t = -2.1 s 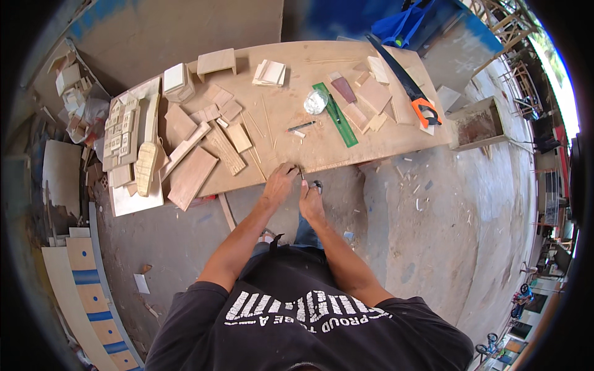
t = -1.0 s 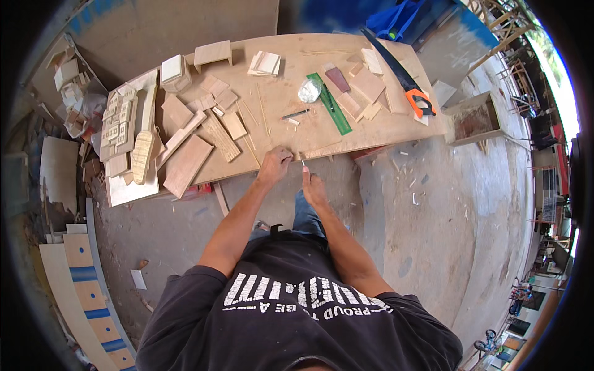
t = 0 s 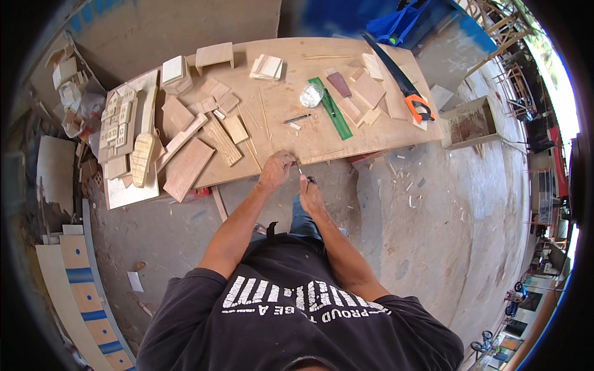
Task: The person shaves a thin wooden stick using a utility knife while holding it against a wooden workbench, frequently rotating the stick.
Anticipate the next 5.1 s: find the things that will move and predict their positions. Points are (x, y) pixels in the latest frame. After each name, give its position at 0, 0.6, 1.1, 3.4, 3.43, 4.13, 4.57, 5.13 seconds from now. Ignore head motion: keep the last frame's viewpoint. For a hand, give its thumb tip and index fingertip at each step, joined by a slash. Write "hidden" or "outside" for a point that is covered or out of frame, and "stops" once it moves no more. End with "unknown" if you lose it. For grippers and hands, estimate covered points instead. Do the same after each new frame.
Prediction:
red utility knife: (303, 178) (300, 177) (300, 175) (295, 177) (297, 177) (325, 157) (330, 137) (348, 133)
long thin wooden stick: (306, 158) (304, 160) (303, 159) (304, 157) (306, 157) (309, 153) (319, 143) (342, 137)
left hand: (290, 162)/(294, 160) (289, 168)/(293, 165) (287, 165)/(286, 165) (285, 169)/(287, 167) (286, 167)/(288, 166) (290, 159)/(294, 156) (306, 146)/(307, 145) (309, 137)/(308, 134)
right hand: (301, 179)/(302, 183) (299, 178)/(302, 187) (298, 173)/(302, 186) (296, 174)/(295, 190) (297, 172)/(295, 189) (322, 156)/(324, 149) (324, 142)/(325, 138) (335, 136)/(336, 135)

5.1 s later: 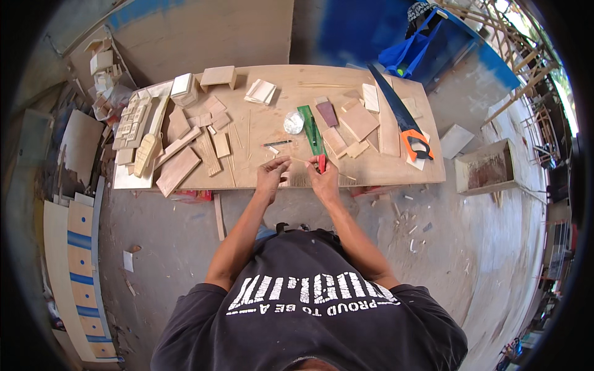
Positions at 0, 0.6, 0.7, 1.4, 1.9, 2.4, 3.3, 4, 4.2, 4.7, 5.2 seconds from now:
red utility knife: (322, 162) (321, 177) (327, 179) (300, 169) (294, 193) (285, 194) (288, 201) stops
long thin wooden stick: (317, 166) (302, 168) (288, 161) (280, 178) (255, 189) (253, 191) (256, 189) (259, 187) (260, 186) stops
left hand: (285, 161)/(286, 159) (297, 160)/(302, 161) (288, 157)/(294, 158) (280, 178)/(283, 181) (268, 182)/(269, 181) (269, 182)/(269, 180) (276, 186)/(278, 184) stops
right hand: (307, 164)/(310, 163) (308, 170)/(307, 170) (315, 173)/(313, 173) (287, 172)/(288, 174) (290, 185)/(290, 202) (282, 190)/(286, 203) (286, 198)/(285, 211) (284, 197)/(286, 207) (284, 196)/(286, 207) (285, 195)/(286, 206) (285, 198)/(282, 213)

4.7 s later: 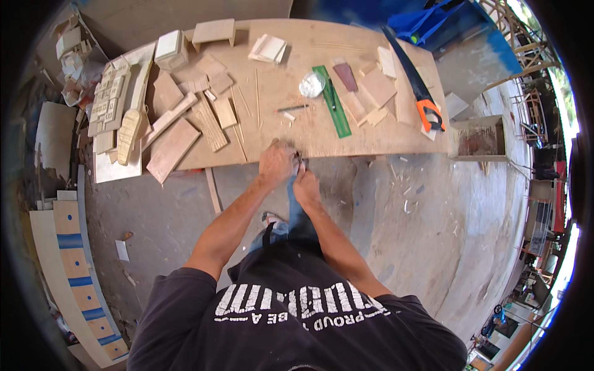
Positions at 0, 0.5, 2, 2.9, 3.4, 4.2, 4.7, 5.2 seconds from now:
red utility knife: (303, 167) (302, 171) (311, 147) (273, 121) (302, 144) (264, 124) (267, 115) (246, 101)
long thin wooden stick: (276, 158) (277, 157) (249, 162) (248, 210) (256, 187) (252, 221) (245, 189) (216, 188)
left hand: (292, 155)/(294, 154) (292, 155)/(294, 155) (270, 148)/(270, 145) (252, 206)/(251, 203) (261, 183)/(264, 182) (254, 215)/(256, 216) (248, 185)/(249, 181) (219, 185)/(221, 179)
right hand: (300, 164)/(299, 175) (301, 168)/(296, 184) (306, 147)/(307, 144) (271, 127)/(276, 124) (289, 152)/(289, 154) (265, 125)/(264, 123) (262, 118)/(263, 117) (250, 105)/(254, 106)

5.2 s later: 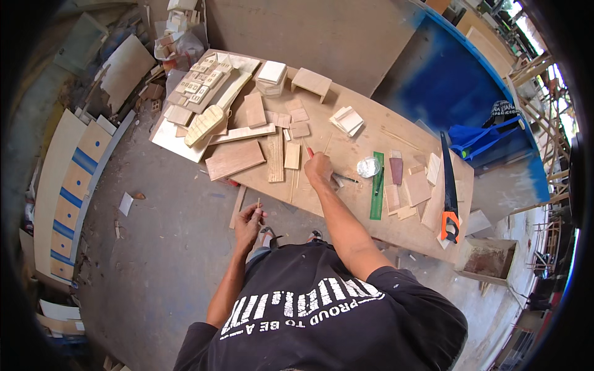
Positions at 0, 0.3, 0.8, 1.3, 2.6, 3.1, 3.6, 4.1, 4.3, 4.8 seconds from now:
red utility knife: (311, 154) (326, 167) (348, 165) (321, 203) (322, 188) (340, 207) (347, 208) (344, 223) (350, 226) (354, 223)
long thin wooden stick: (256, 210) (245, 208) (280, 195) (298, 218) (283, 217) (300, 207) (308, 205) (330, 219) (331, 212) (333, 208)
short thin wooden stick: (307, 147) (326, 149) (349, 151) (341, 159) stops
left hand: (260, 209)/(263, 205) (248, 201)/(252, 196) (283, 184)/(290, 178) (304, 214)/(306, 222) (285, 217)/(286, 215) (317, 211)/(318, 209) (320, 207)/(321, 205) (333, 211)/(336, 214) (331, 212)/(332, 215) (325, 200)/(320, 202)
right hand: (313, 159)/(315, 161) (317, 166)/(315, 164) (339, 163)/(339, 163) (307, 209)/(308, 209) (319, 190)/(320, 187) (336, 206)/(337, 202) (343, 210)/(343, 207) (333, 223)/(333, 219) (339, 225)/(340, 219) (349, 223)/(351, 220)

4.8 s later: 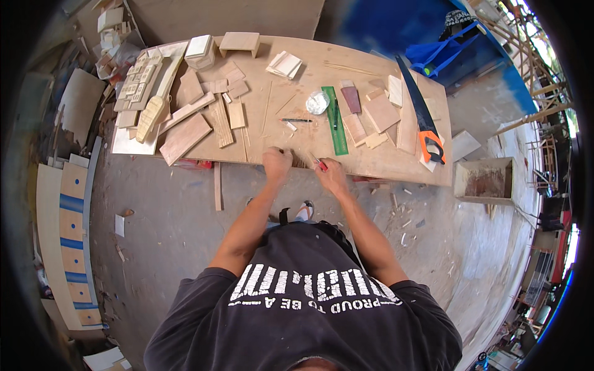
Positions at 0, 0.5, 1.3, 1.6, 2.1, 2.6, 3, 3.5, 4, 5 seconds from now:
red utility knife: (321, 165) (312, 152) (305, 151) (301, 152) stops
long thin wooden stick: (295, 156) (290, 151) (292, 155) (289, 156) (287, 159) (288, 161) (286, 160) (288, 160) (287, 160) (283, 160)
left hand: (284, 150)/(281, 154) (287, 152)/(287, 151) (290, 154)/(291, 153) (289, 156)/(290, 154) (289, 164)/(287, 159) (291, 168)/(290, 156) (291, 167)/(288, 158) (290, 167)/(287, 154) (290, 168)/(286, 154) (286, 166)/(281, 152)
right hand: (316, 166)/(318, 163) (311, 156)/(310, 152) (302, 155)/(302, 152) (297, 154)/(300, 152) stops

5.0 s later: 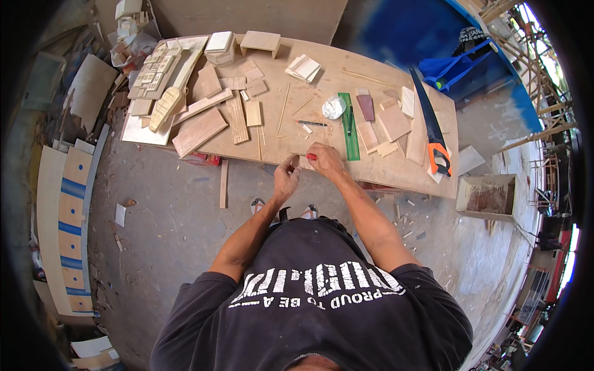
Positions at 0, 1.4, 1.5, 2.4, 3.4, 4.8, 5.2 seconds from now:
red utility knife: (311, 157) (312, 157) (314, 157) (313, 184) stops
right hand: (310, 159)/(309, 155) (310, 158)/(311, 156) (310, 157)/(312, 156) (316, 170)/(305, 186) (310, 172)/(303, 189) stops

